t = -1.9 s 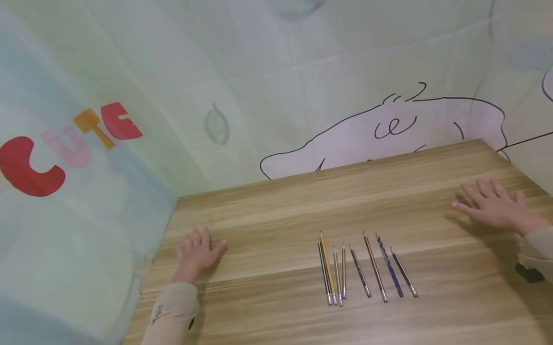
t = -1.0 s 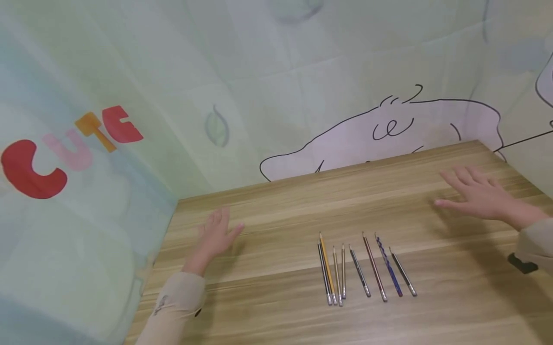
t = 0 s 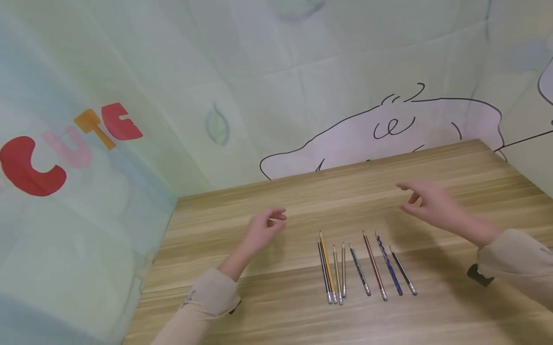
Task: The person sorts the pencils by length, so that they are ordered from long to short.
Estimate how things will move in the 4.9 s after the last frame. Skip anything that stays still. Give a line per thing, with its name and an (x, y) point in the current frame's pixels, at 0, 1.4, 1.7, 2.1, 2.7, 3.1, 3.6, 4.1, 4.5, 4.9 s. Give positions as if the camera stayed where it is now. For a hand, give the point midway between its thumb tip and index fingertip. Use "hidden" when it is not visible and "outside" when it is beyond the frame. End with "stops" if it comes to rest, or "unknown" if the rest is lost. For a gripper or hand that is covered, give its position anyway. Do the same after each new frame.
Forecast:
left hand: (276, 216) (314, 247) (315, 249) (316, 251) (318, 252) stops
right hand: (385, 195) (360, 231) (358, 239) (356, 244) stops

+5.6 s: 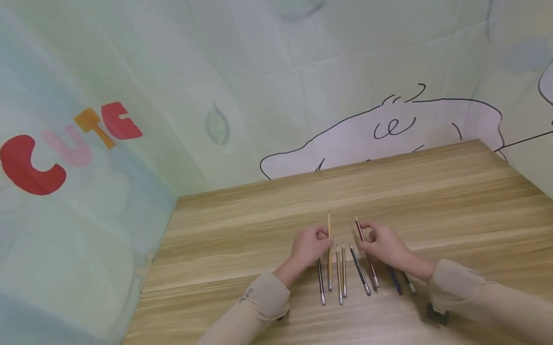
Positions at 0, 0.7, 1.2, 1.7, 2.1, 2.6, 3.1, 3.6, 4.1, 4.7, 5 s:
yellow pencil: (330, 250) (332, 235) (334, 231) (335, 231) (335, 231) (335, 232) (332, 229) (325, 220) (324, 212) stops
dark red striped pencil: (367, 253) (353, 235) (348, 232) (346, 231) (347, 232) (345, 232) (343, 229) (340, 218) (335, 210) stops
left hand: (320, 238) (321, 225) (322, 221) (324, 220) (324, 220) (324, 219) (320, 215) (312, 207) stops
right hand: (348, 233) (338, 224) (333, 222) (331, 222) (331, 223) (329, 222) (328, 219) (325, 208) (320, 200) stops

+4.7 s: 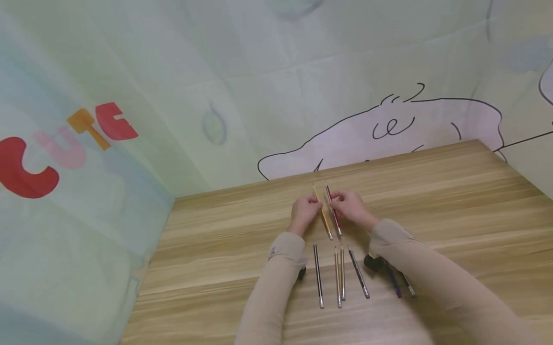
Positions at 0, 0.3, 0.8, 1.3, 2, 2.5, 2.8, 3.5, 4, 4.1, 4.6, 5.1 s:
right hand: (318, 200) (318, 201) (319, 203) (318, 204) (318, 206) (317, 206) (317, 205) (318, 204) (322, 202) (323, 201) (329, 200) (340, 206)

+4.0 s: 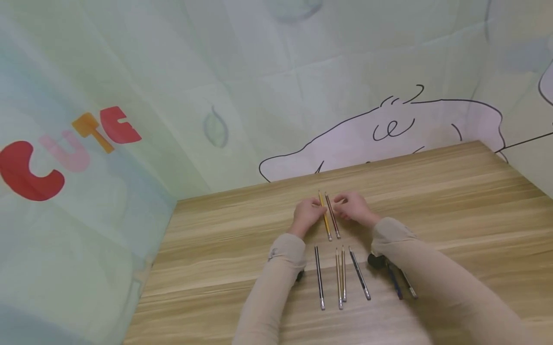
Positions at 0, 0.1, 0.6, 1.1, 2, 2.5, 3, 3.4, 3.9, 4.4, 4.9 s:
left hand: (313, 206) (313, 206) (313, 206) (310, 212) (308, 230) (304, 243) (305, 254) (308, 261) stops
right hand: (323, 203) (324, 203) (330, 201) (341, 207) (347, 230) (360, 237) (367, 245) (366, 250) (363, 253) stops

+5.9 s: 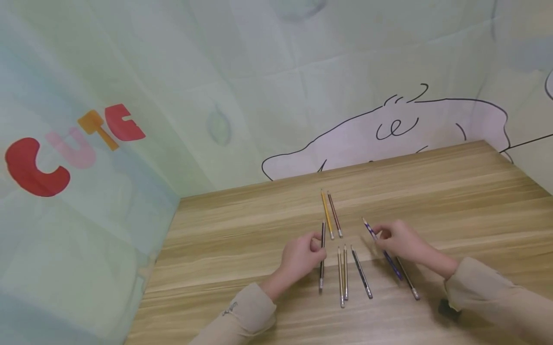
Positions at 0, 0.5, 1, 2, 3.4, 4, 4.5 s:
black striped pencil: (322, 257) (330, 245) (340, 239) (345, 240) (346, 235) (343, 224) (342, 215)
blue patterned pencil: (381, 247) (370, 237) (359, 234) (354, 237) (355, 235) (355, 225) (355, 218)
left hand: (313, 244) (319, 233) (327, 230) (333, 228) (334, 224) (331, 213) (329, 204)
right hand: (362, 236) (353, 229) (345, 226) (339, 228) (340, 226) (341, 216) (341, 209)

